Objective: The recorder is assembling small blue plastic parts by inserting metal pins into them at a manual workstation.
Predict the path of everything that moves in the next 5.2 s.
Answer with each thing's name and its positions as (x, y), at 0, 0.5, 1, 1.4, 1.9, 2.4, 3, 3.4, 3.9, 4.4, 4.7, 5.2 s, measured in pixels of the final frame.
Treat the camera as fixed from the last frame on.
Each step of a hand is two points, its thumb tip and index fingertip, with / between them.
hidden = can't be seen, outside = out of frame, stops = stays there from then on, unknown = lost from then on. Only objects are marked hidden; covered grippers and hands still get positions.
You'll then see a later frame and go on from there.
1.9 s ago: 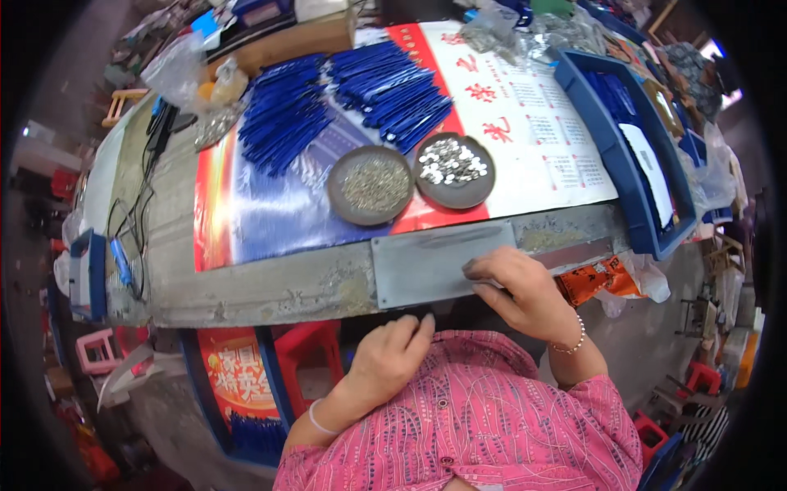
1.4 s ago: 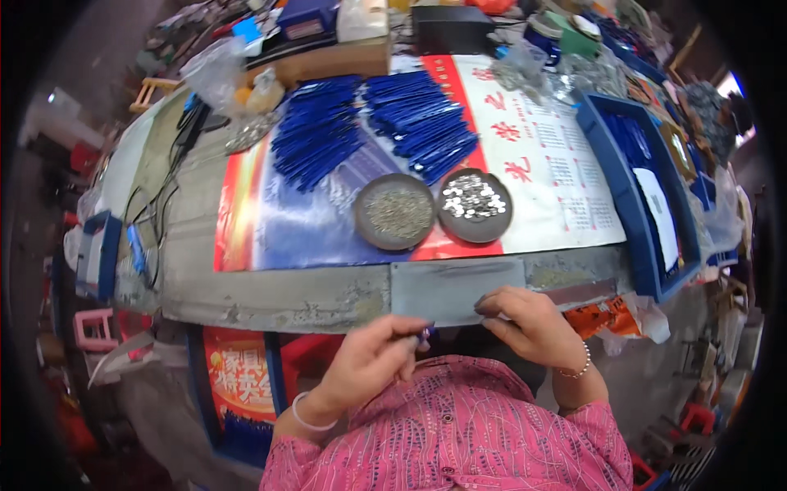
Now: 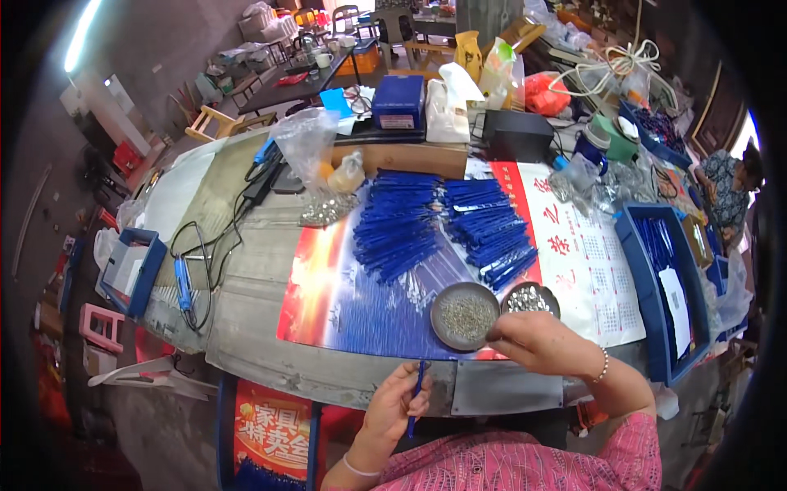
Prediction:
blue plastic stick: (417, 395) (417, 383) (408, 394) (404, 390) (396, 394) (396, 391) (394, 389) (401, 384) (417, 383) (395, 368) (408, 369) (403, 379)
small clear bag of metal pins: (573, 180) (573, 180) (573, 180) (573, 180) (573, 180) (563, 177) (553, 175) stops
left hand: (414, 374)/(421, 366) (415, 376)/(421, 368) (406, 373)/(410, 366) (400, 371)/(403, 363) (393, 374)/(395, 366) (393, 371)/(396, 364) (391, 373)/(392, 364) (398, 368)/(399, 359) (414, 373)/(416, 367) (394, 372)/(396, 364) (404, 377)/(407, 366) (407, 385)/(411, 372)
right hand: (498, 349)/(498, 338) (440, 312)/(438, 306) (558, 267)/(556, 268) (579, 257)/(578, 251) (564, 226)/(575, 209) (546, 192)/(565, 172) (522, 201)/(538, 181) (565, 347)/(568, 330) (587, 324)/(589, 313) (503, 245)/(495, 222) (457, 230)/(441, 187) (461, 253)/(454, 229)

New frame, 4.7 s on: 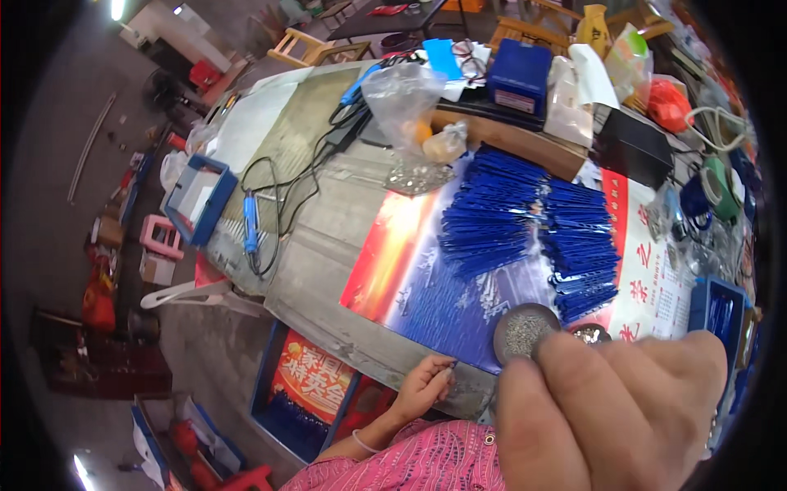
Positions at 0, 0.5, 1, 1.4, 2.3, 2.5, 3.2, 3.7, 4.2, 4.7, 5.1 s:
blue plastic stick: (451, 366) (444, 376) (453, 378) (457, 376) (464, 379) (464, 380) (463, 379) (463, 379) (462, 371) (449, 373) (490, 399)
small black square tray: (378, 133) (378, 133) (378, 133) (378, 133) (351, 137) (328, 166) (367, 161) stops
silver metal tweezers: hidden hidden hidden hidden hidden (370, 138) (374, 132) (316, 191) (350, 155) (431, 252) (550, 414)
left hand: (445, 373)/(452, 362) (445, 383)/(453, 371) (448, 386)/(456, 373) (452, 384)/(459, 371) (460, 385)/(467, 369) (458, 386)/(466, 372) (459, 390)/(468, 371) (458, 385)/(465, 370) (456, 380)/(464, 363) (447, 374)/(456, 362) (480, 405)/(488, 391)
right hand: (535, 409)/(545, 365) (539, 334)/(543, 309) (494, 199)/(494, 195) (434, 227)/(434, 221) (375, 157)/(369, 149) (353, 191)/(346, 182) (384, 134)/(385, 120) (323, 203)/(327, 200) (358, 167)/(361, 164) (413, 304)/(421, 298) (535, 418)/(548, 403)

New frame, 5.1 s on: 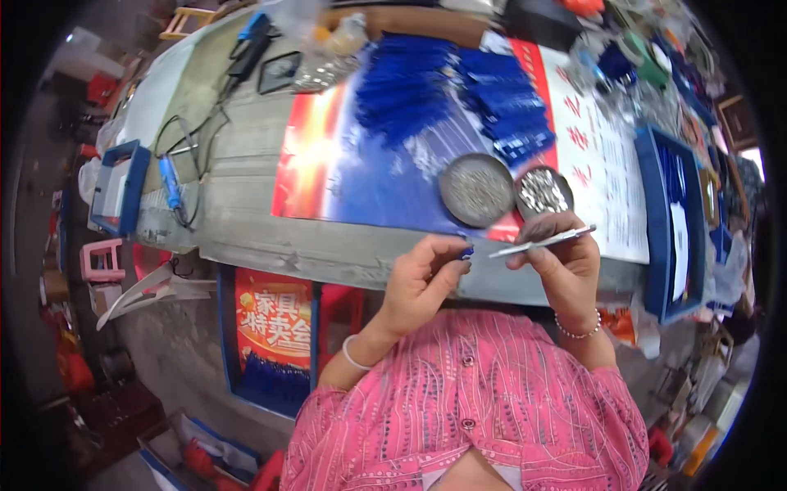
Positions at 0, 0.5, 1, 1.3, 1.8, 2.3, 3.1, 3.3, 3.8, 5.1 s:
blue plastic stick: (467, 252) (523, 306) (547, 307) (558, 314) (566, 328) (561, 338) (565, 339) (565, 338) (564, 341) (496, 265)
silver metal tweezers: (542, 241) (593, 292) (600, 300) (608, 310) (611, 325) (612, 327) (605, 333) (607, 334) (604, 335) (620, 215)
left hand: (459, 262)/(462, 245) (531, 270)/(543, 274) (559, 275)/(564, 283) (572, 286)/(575, 297) (579, 303)/(582, 315) (575, 315)/(577, 323) (577, 316)/(580, 328) (578, 316)/(580, 328) (577, 319)/(579, 331) (497, 272)/(496, 262)
right hand: (528, 246)/(535, 229) (569, 291)/(587, 282) (582, 295)/(595, 290) (591, 305)/(603, 296) (596, 322)/(603, 315) (600, 325)/(605, 321) (592, 331)/(598, 326) (594, 330)/(601, 326) (591, 332)/(598, 328) (615, 226)/(620, 214)

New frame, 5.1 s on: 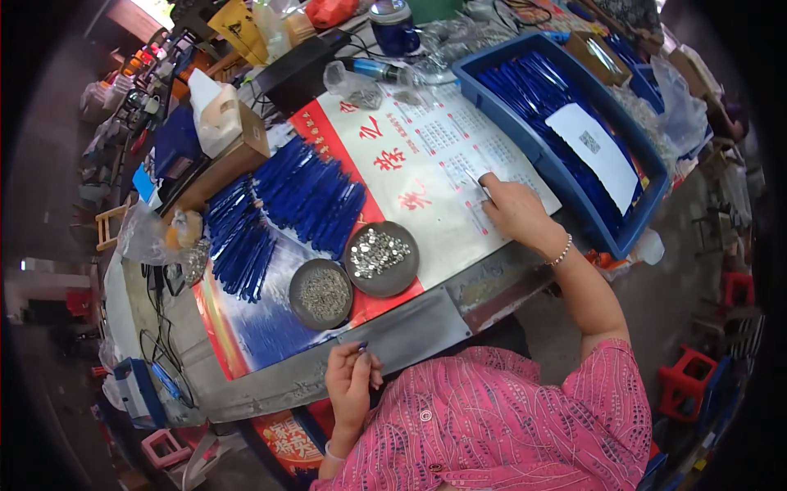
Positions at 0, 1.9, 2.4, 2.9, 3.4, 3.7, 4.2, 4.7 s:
blue plastic stick: (362, 350) (329, 372) (328, 370) (326, 364) (368, 336) (373, 352) (378, 358) (391, 355)
thin metal needle: hidden hidden hidden (441, 73) (369, 319) (366, 347) (376, 355) hidden
left hand: (364, 356)/(361, 347) (334, 376)/(329, 366) (332, 373)/(325, 362) (329, 367)/(326, 359) (364, 350)/(361, 331) (370, 363)/(364, 347) (371, 365)/(369, 352) (385, 367)/(383, 354)
right hand: (491, 201)/(490, 183) (459, 47)/(458, 47) (458, 37)/(459, 35) (455, 71)/(462, 69) (383, 308)/(395, 293) (373, 347)/(378, 337) (382, 352)/(376, 334) (395, 356)/(381, 347)

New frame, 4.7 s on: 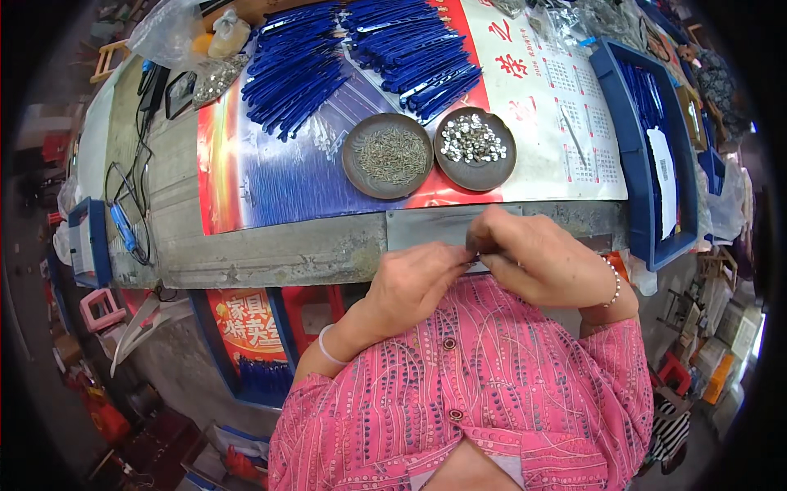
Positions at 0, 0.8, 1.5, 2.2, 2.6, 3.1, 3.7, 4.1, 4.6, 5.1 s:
blue plastic stick: (472, 255) (456, 227) (445, 239) (437, 270) (437, 284) (457, 220) (412, 223) (449, 214) (463, 249) (458, 254)
silver metal tweezers: (573, 135) (573, 135) (573, 135) (573, 135) (573, 135) (573, 135) (573, 135) (573, 135) (575, 127) (563, 196)
left hand: (457, 267)/(466, 251) (444, 244)/(451, 220) (438, 257)/(433, 241) (437, 277)/(432, 265) (433, 267)/(439, 248) (480, 222)/(490, 212) (432, 226)/(446, 219) (468, 223)/(483, 217) (455, 261)/(461, 242) (453, 267)/(455, 243)
right hand: (491, 258)/(485, 241) (456, 232)/(465, 238) (443, 228)/(458, 241) (446, 259)/(458, 271) (470, 296)/(482, 293) (438, 301)/(444, 294) (450, 292)/(444, 273) (451, 301)/(453, 294) (583, 151)/(587, 138) (558, 205)/(562, 190)

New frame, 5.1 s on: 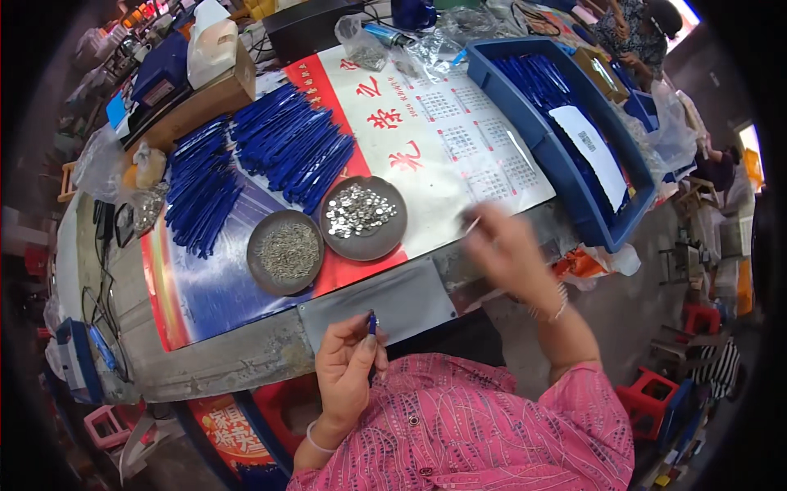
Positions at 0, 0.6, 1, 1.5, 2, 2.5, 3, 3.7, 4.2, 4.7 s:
blue plastic stick: (373, 327) (404, 331) (389, 331) (379, 330) (382, 332) (388, 329) (395, 339) (385, 337) stops
left hand: (371, 340)/(366, 316) (398, 351)/(390, 331) (389, 347)/(381, 327) (382, 351)/(374, 337) (384, 352)/(372, 333) (387, 350)/(378, 332) (388, 357)/(380, 343) (384, 358)/(373, 341) (385, 360)/(374, 347) (383, 358)/(371, 338)
right hand: (471, 238)/(470, 221) (400, 328)/(407, 324) (391, 318)/(399, 327) (378, 336)/(388, 331) (376, 339)/(389, 332) (378, 337)/(392, 325) (384, 339)/(393, 335) stops

